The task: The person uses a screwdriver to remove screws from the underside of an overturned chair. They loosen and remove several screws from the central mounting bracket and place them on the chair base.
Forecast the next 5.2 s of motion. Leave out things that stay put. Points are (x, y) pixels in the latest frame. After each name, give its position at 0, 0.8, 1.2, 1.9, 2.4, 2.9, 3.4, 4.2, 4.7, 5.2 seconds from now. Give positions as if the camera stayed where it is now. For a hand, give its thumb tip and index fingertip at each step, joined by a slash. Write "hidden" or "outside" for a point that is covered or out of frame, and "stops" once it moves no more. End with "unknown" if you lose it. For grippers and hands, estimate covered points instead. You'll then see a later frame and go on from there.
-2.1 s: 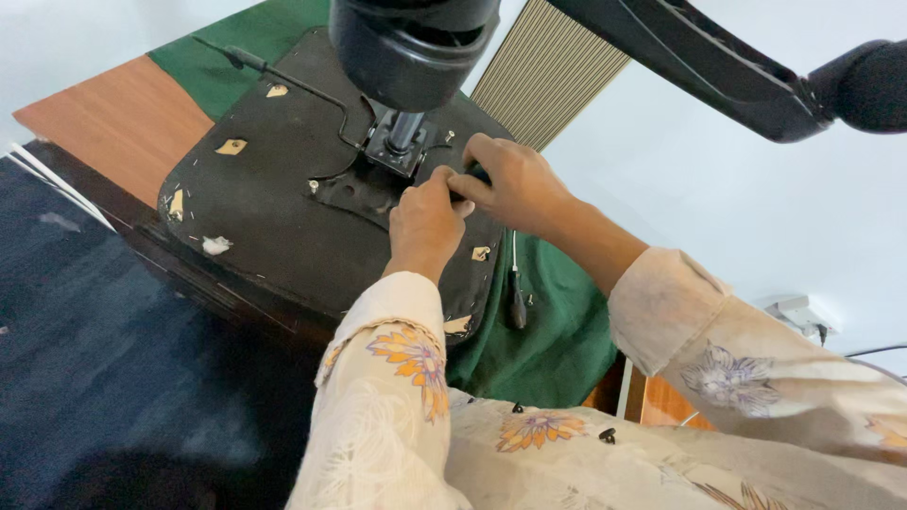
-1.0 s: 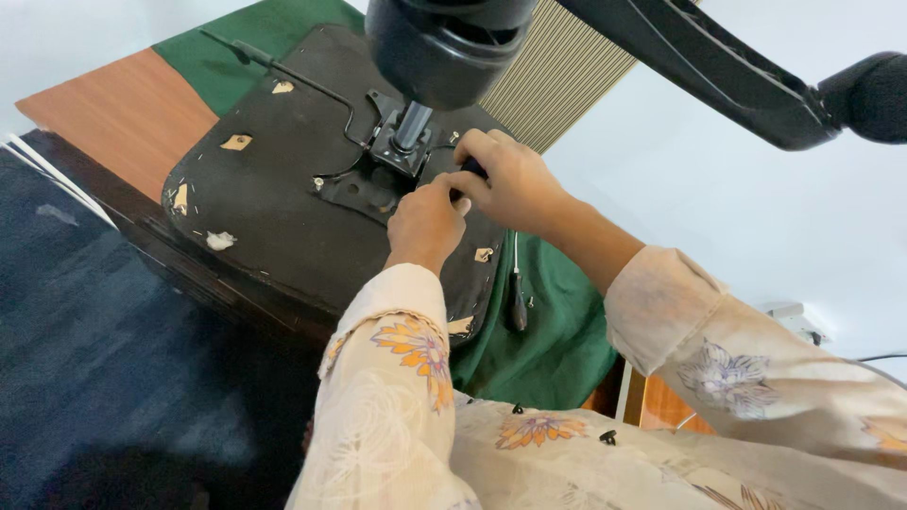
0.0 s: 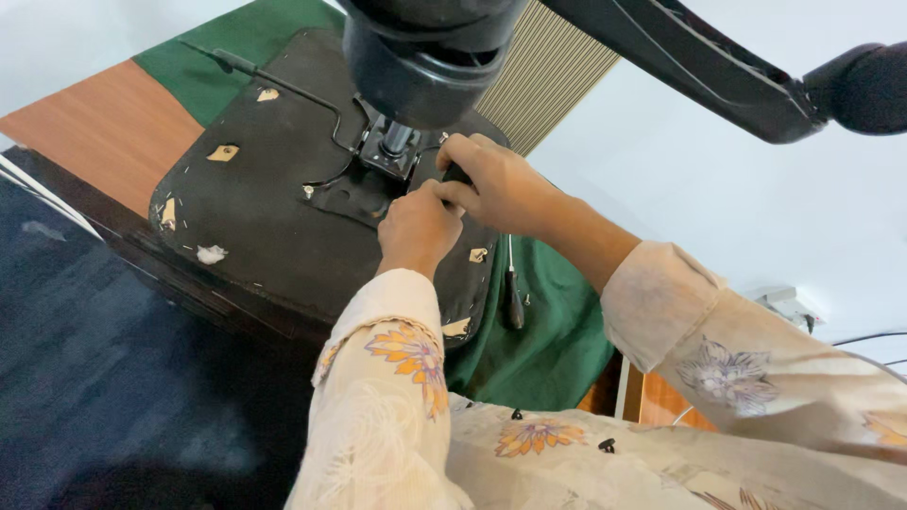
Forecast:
large black and blue screwdriver: (455, 180) (455, 179) (455, 180) (457, 181) (454, 180) (452, 190) (452, 190) (455, 191) (451, 193) (448, 199)
left hand: (458, 201)/(440, 202) (457, 198)/(439, 198) (457, 202)/(438, 196) (455, 210)/(442, 193) (452, 211)/(438, 193) (425, 229)/(421, 215) (408, 259)/(405, 247) (409, 264)/(409, 258) stops
right hand: (445, 192)/(447, 167) (445, 188)/(452, 164) (446, 189)/(451, 163) (449, 194)/(461, 168) (447, 191)/(454, 160) (458, 191)/(463, 164) (460, 180)/(468, 154) (456, 166)/(482, 160) (463, 187)/(470, 164) (451, 184)/(472, 172)

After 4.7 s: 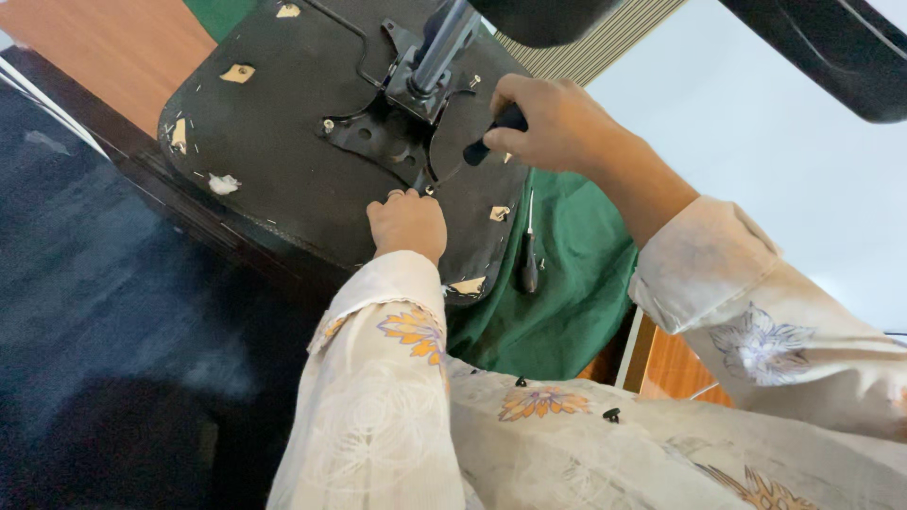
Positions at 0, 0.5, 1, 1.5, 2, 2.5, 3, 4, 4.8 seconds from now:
black office chair: (380, 115) (380, 115) (380, 115) (380, 115) (380, 115) (380, 115) (380, 115) (380, 115) (404, 140)
large black and blue screwdriver: (480, 147) (478, 154) (482, 154) (476, 152) (478, 152) (482, 153) (492, 129) (489, 152) (495, 172)
left hand: (424, 219)/(423, 216) (426, 221)/(424, 216) (426, 217)/(422, 212) (426, 215)/(422, 210) (426, 217)/(423, 209) (429, 214)/(426, 207) (491, 152)/(471, 135) (417, 196)/(415, 187) (315, 221)/(303, 206)
right hand: (496, 142)/(506, 116) (484, 137)/(507, 125) (491, 144)/(509, 126) (483, 146)/(501, 126) (482, 139)/(507, 127) (495, 141)/(516, 120) (493, 147)/(493, 113) (499, 144)/(525, 111) (498, 159)/(513, 128)

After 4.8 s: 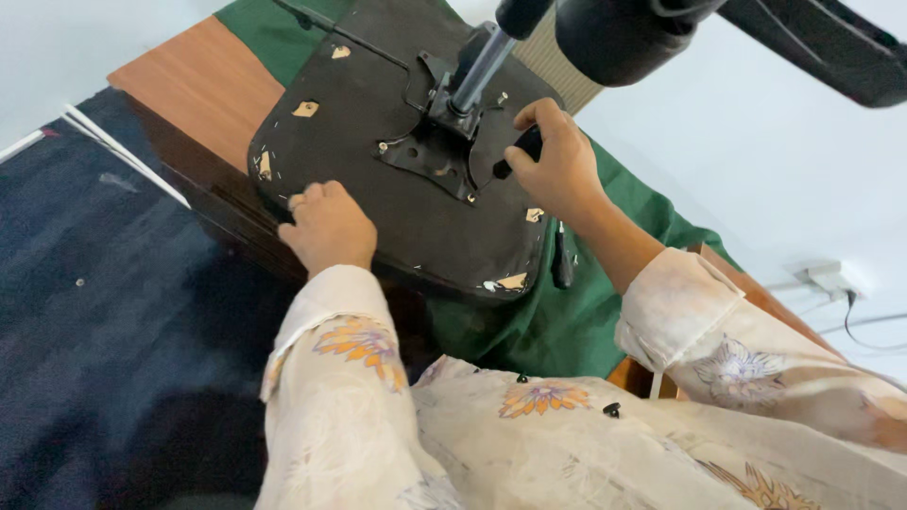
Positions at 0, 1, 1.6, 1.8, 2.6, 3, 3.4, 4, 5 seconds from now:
black office chair: (422, 130) (451, 109) (445, 133) (434, 132) (391, 147) (372, 148) (345, 156) (345, 160) (351, 164)
large black and blue screwdriver: (509, 163) (540, 313) (549, 305) (539, 313) (513, 246) (413, 254) (337, 265) (355, 266) (434, 236)
left hand: (344, 210)/(335, 197) (367, 173)/(340, 200) (393, 216)/(366, 253) (374, 214)/(350, 241) (516, 259)/(479, 251) (440, 274)/(419, 280) (374, 266)/(371, 280) (386, 274)/(383, 286) (449, 257)/(432, 265)
right hand: (512, 151)/(526, 121) (543, 245)/(523, 262) (563, 247)/(556, 258) (548, 255)/(542, 266) (536, 204)/(518, 218) (509, 240)/(495, 251) (497, 247)/(485, 251) (510, 222)/(509, 218) (513, 242)/(511, 230)

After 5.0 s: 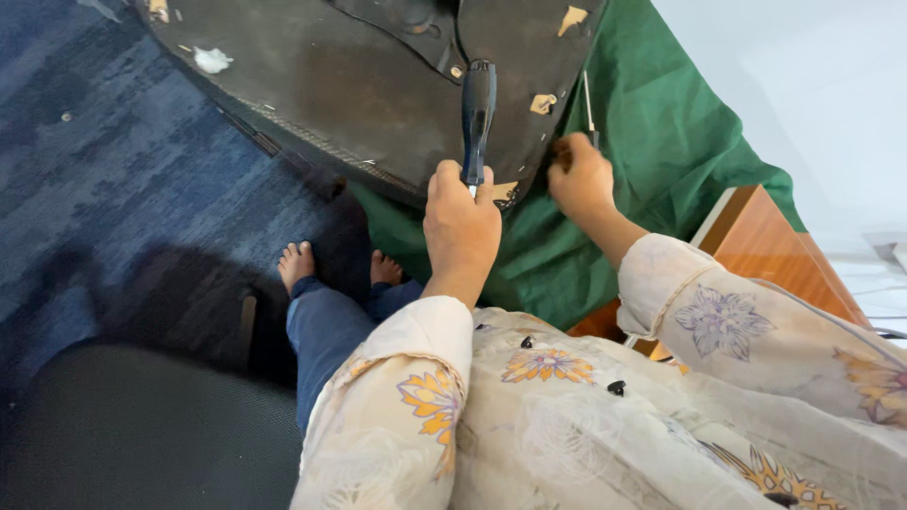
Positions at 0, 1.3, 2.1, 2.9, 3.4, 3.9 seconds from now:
black office chair: (397, 28) (396, 25) (416, 7) (419, 16) (427, 23) (423, 22)
large black and blue screwdriver: (476, 142) (488, 145) (478, 152) (452, 148) (438, 146) (431, 148)
bunch of metal screws: hidden (585, 191) (583, 222) (577, 186) (507, 123) (534, 142)
left hand: (490, 171)/(466, 177) (495, 180)/(470, 183) (488, 186)/(458, 181) (464, 182)/(434, 173) (451, 180)/(426, 179) (446, 182)/(420, 179)
right hand: (558, 160)/(559, 145) (576, 196)/(582, 186) (583, 224)/(589, 215) (576, 165)/(583, 164) (510, 131)/(515, 105) (579, 209)/(580, 200)

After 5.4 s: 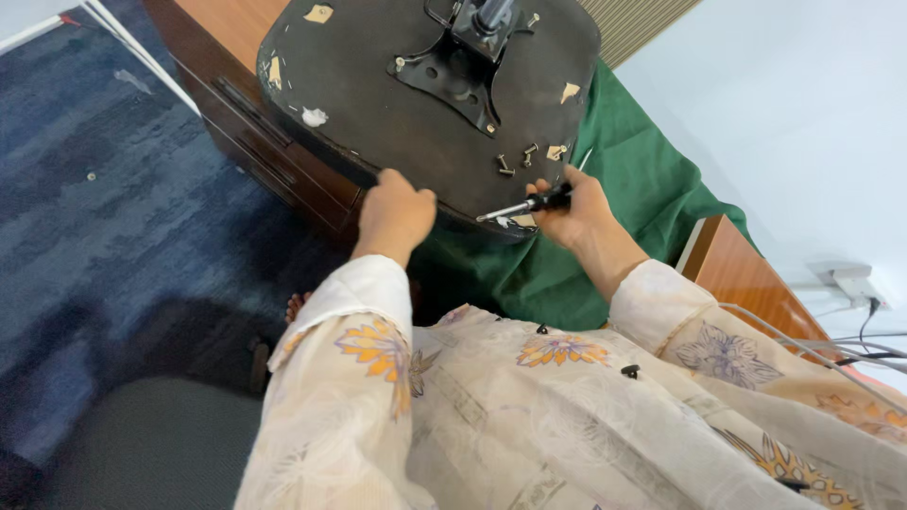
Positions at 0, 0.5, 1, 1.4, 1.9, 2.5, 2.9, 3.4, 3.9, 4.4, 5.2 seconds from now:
black office chair: (442, 60) (479, 70) (492, 45) (495, 50) (484, 64) (461, 68) (463, 69) (481, 71) (497, 72) (490, 93) (469, 97)
large black and blue screwdriver: (539, 201) (546, 242) (558, 244) (575, 241) (587, 240) (607, 231) (604, 259) (573, 258) (578, 251) (590, 246) (578, 238)
small dark-handled screwdriver: (582, 164) (582, 164) (582, 164) (582, 164) (582, 164) (582, 164) (598, 207) (617, 196) (615, 195) (610, 184) (561, 180)
left hand: (426, 191)/(391, 184) (396, 160)/(361, 147) (371, 80)/(312, 84) (383, 107)/(351, 111) (386, 138)/(363, 139) (350, 145)/(315, 154) (357, 159)/(351, 169) (375, 146)/(325, 159) (411, 151)/(390, 159) (434, 203)/(401, 213) (409, 197)/(375, 173)
right hand: (569, 167)/(556, 177) (565, 210)/(556, 214) (581, 190)/(573, 203) (589, 193)/(587, 199) (603, 191)/(599, 199) (590, 191)/(601, 189) (572, 224)/(586, 232) (587, 209)/(583, 220) (610, 204)/(603, 213) (603, 194)/(601, 202) (550, 195)/(562, 211)

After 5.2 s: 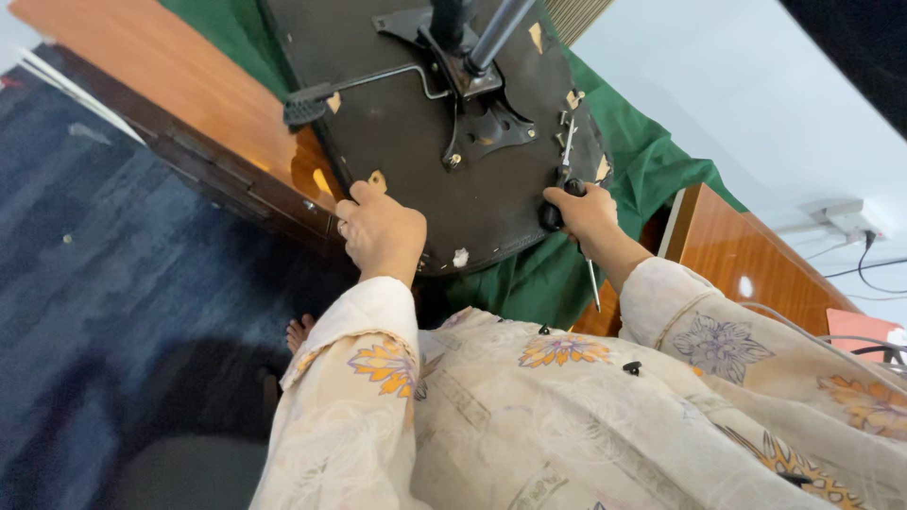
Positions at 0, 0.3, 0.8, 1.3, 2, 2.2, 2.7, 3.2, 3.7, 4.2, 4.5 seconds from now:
black office chair: (448, 106) (437, 101) (421, 77) stops
large black and blue screwdriver: (581, 234) (574, 224) (520, 115) (517, 110) (477, 109) (476, 116) (480, 104) (486, 108) stops
small dark-handled screwdriver: (558, 187) (546, 183) (502, 150) stops
left hand: (398, 216)/(359, 194) (435, 206)/(414, 179) (447, 192)/(442, 164) (447, 191)/(440, 153) (450, 186)/(439, 154) (455, 173)/(451, 142) (453, 183)/(446, 145) (449, 191)/(448, 144) (448, 189)/(447, 140) stops
right hand: (546, 192)/(561, 206) (546, 162)/(553, 179) (549, 69)/(541, 83) (540, 70)/(536, 81) (485, 115)/(494, 62) (471, 109)/(483, 70) (477, 96)/(485, 67) (491, 104)/(498, 69) (489, 106)/(496, 70) (504, 115)/(498, 75) (486, 116)/(497, 83)

